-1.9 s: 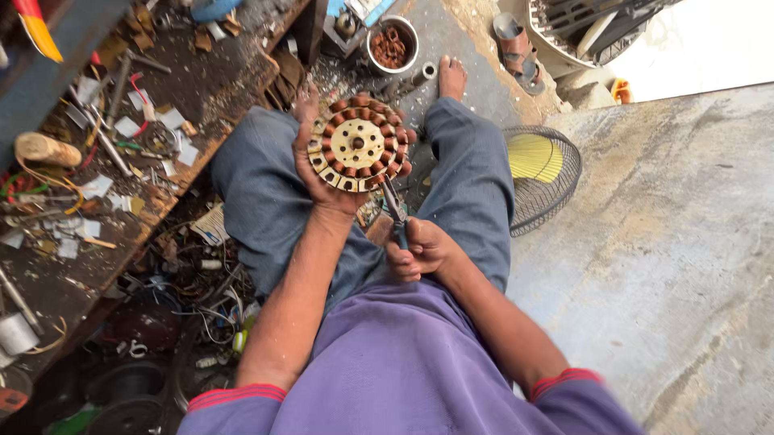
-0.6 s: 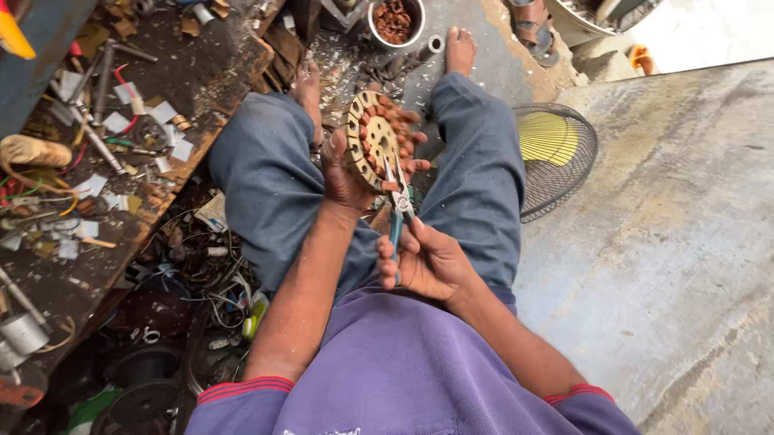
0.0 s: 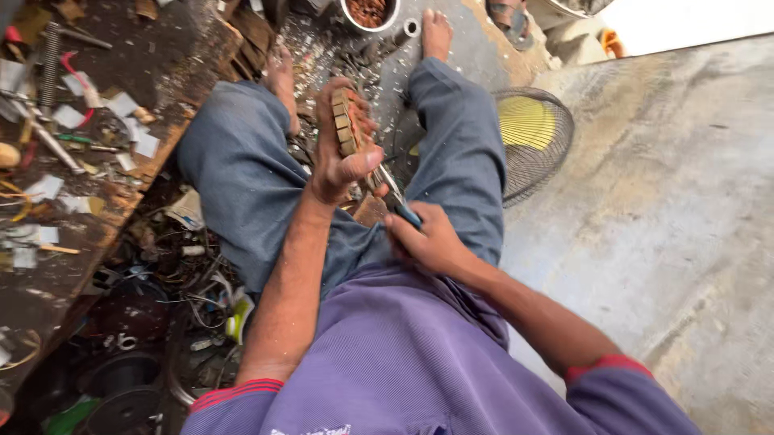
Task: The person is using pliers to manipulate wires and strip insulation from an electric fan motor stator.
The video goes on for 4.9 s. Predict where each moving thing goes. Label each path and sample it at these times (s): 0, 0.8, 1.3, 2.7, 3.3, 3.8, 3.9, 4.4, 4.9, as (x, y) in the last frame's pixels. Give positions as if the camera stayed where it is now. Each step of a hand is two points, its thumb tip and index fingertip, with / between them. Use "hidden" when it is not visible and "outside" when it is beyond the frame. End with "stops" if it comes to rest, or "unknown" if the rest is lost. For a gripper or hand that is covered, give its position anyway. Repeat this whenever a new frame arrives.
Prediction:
round fan motor stator with copper coils: (352, 130) (361, 136) (364, 134) (332, 127) (342, 139) (387, 149) (391, 149) (333, 105) (318, 113)
blue-handled long-nose pliers: (397, 197) (374, 204) (388, 206) (389, 196) (379, 193) (411, 199) (411, 200) (459, 116) (442, 33)
left hand: (371, 161)/(345, 79) (329, 131)/(367, 80) (337, 136)/(367, 73) (276, 105)/(334, 78) (285, 124)/(348, 87) (331, 143)/(395, 120) (377, 165)/(403, 123) (335, 86)/(315, 58) (261, 97)/(332, 96)
right hand: (387, 219)/(395, 237) (377, 227)/(360, 236) (391, 227)/(402, 259) (403, 219)/(398, 227) (401, 200)/(401, 235) (423, 226)/(425, 250) (417, 231)/(420, 251) (461, 143)/(471, 146) (455, 55)/(465, 56)

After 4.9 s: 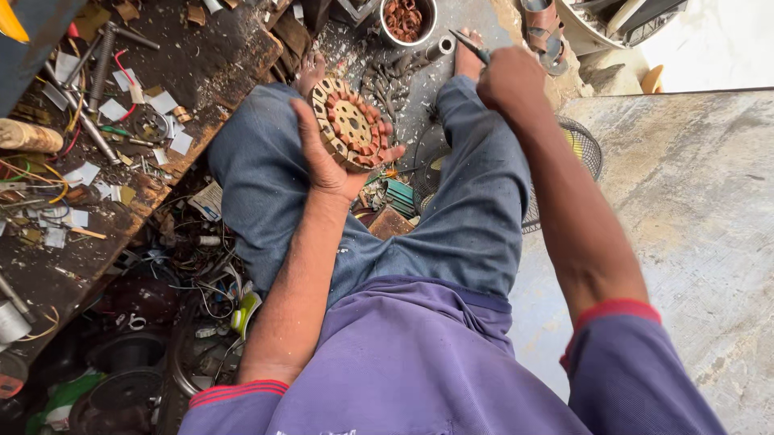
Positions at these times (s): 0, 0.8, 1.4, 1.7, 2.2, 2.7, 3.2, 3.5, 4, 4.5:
round fan motor stator with copper coils: (348, 124) (356, 141) (378, 123) (378, 144) (387, 159) (351, 117) (360, 130) (361, 120) (359, 140) (366, 167)
blue-handled long-nose pliers: (475, 50) (393, 211) (414, 202) (401, 208) (394, 228) (455, 158) (465, 36) (452, 134) (401, 207) (391, 230)
left hand: (294, 106)/(364, 109) (307, 129)/(380, 105) (402, 137)/(380, 92) (340, 128)/(385, 98) (337, 148)/(410, 110) (366, 107)/(351, 83) (335, 94)/(360, 108) (304, 93)/(370, 73) (305, 129)/(376, 101) (306, 132)/(399, 110)
right hand: (487, 72)/(496, 74) (413, 220)/(412, 255) (403, 218)/(409, 237) (422, 223)/(404, 244) (414, 248)/(390, 276) (453, 177)/(479, 155) (473, 45)/(482, 56) (456, 171)/(451, 175) (419, 232)/(417, 252) (415, 258)/(396, 274)

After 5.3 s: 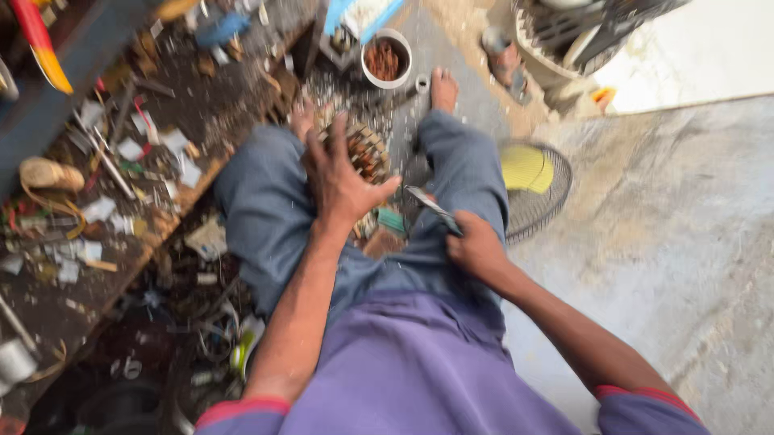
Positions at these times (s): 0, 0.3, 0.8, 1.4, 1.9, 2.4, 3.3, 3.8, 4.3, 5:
round fan motor stator with copper coils: (360, 150) (353, 151) (352, 142) (342, 157) (349, 156) (358, 159) (379, 150) (363, 141) (393, 149) (333, 147)
blue-handled long-nose pliers: (435, 208) (447, 103) (457, 107) (408, 211) (384, 224) (387, 220) (413, 217) (406, 205) (415, 214) (441, 58)
left hand: (397, 158)/(340, 112) (316, 125)/(359, 126) (298, 131)/(357, 111) (304, 146)/(339, 105) (305, 146)/(347, 102) (318, 155)/(368, 125) (394, 167)/(378, 105) (381, 155)/(371, 111) (422, 185)/(384, 104) (309, 120)/(326, 126)
right hand: (450, 233)/(455, 227) (453, 124)/(464, 123) (456, 139)/(462, 148) (412, 233)/(409, 245) (391, 243)/(387, 264) (394, 244)/(409, 270) (413, 239)/(415, 249) (417, 224)/(415, 238) (412, 231)/(418, 243) (461, 82)/(464, 79)

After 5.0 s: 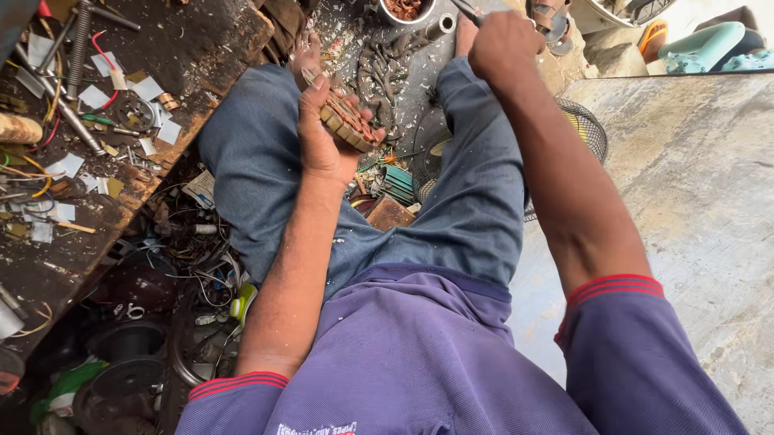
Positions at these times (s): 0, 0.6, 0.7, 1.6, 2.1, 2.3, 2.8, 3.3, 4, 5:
round fan motor stator with copper coils: (343, 117) (363, 118) (361, 122) (374, 103) (343, 123) (347, 114) (356, 125) (360, 146) (368, 122) (344, 96)
blue-handled long-nose pliers: (469, 13) (420, 195) (416, 194) (408, 176) (463, 35) (471, 26) (431, 195) (399, 213) (411, 188) (463, 60)
left hand: (317, 86)/(336, 92) (317, 98)/(364, 59) (319, 104)/(363, 66) (386, 103)/(351, 59) (322, 78)/(339, 76) (323, 77)/(349, 85) (293, 86)/(369, 77) (293, 118)/(389, 93) (391, 136)/(367, 81) (300, 90)/(341, 55)
right hand: (491, 43)/(494, 40) (426, 221)/(423, 232) (420, 215)/(421, 227) (413, 193)/(418, 199) (475, 52)/(484, 33) (490, 45)/(498, 50) (439, 224)/(432, 223) (422, 225)/(419, 262) (404, 212)/(410, 221) (469, 77)/(475, 73)

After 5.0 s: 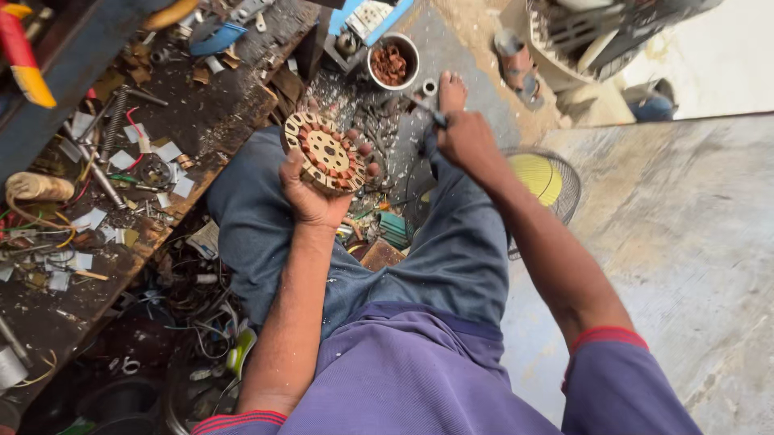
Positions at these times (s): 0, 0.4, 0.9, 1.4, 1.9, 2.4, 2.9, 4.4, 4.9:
round fan motor stator with copper coils: (324, 153) (328, 156) (338, 171) (335, 180) (339, 178) (347, 183) (354, 170) (331, 172) (327, 168)
blue-handled long-nose pliers: (433, 114) (441, 74) (409, 224) (401, 237) (379, 241) (382, 241) (397, 239) (378, 249) (388, 228)
left hand: (284, 152)/(320, 119) (277, 143)/(324, 109) (281, 156)/(343, 122) (295, 171)/(336, 137) (301, 174)/(346, 137) (313, 183)/(346, 138) (365, 173)/(360, 134) (282, 162)/(330, 126) (286, 163)/(324, 122)
right hand: (440, 128)/(446, 124) (449, 75)/(460, 84) (424, 251)/(416, 253) (414, 263)/(407, 267) (403, 252)/(403, 279) (406, 258)/(404, 286) (396, 260)/(401, 275) (362, 274)/(364, 274) (367, 257)/(367, 262)

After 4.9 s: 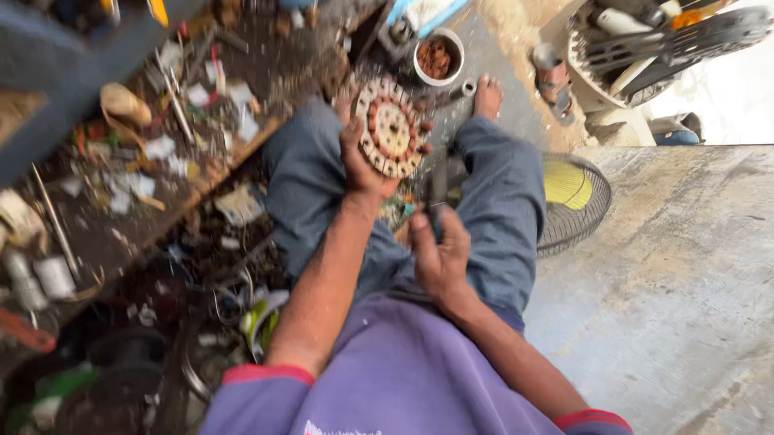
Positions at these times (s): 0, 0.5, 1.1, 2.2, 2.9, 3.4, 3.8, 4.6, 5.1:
round fan motor stator with copper coils: (388, 128) (387, 127) (395, 141) (452, 173) (384, 141) hidden hidden (400, 145) (405, 142)
blue-handled long-nose pliers: (437, 193) (429, 192) (442, 168) (510, 154) (366, 68) hidden hidden hidden hidden
metal snips with red and yellow handles: (135, 8) (135, 8) (135, 8) (135, 8) (135, 8) (135, 8) (280, 97) (464, 210) (459, 226)
left hand: (355, 116)/(390, 86) (342, 115)/(393, 83) (351, 130)/(408, 92) (372, 105)/(397, 104) (368, 121)/(391, 115) (370, 114)/(397, 104) (382, 133)/(406, 125) (363, 124)/(405, 103) (361, 126)/(410, 87)
right hand: (414, 218)/(411, 224) (413, 211)/(417, 212) (444, 194)/(452, 186) (491, 178)/(479, 167) (364, 97)/(380, 103) outside unknown

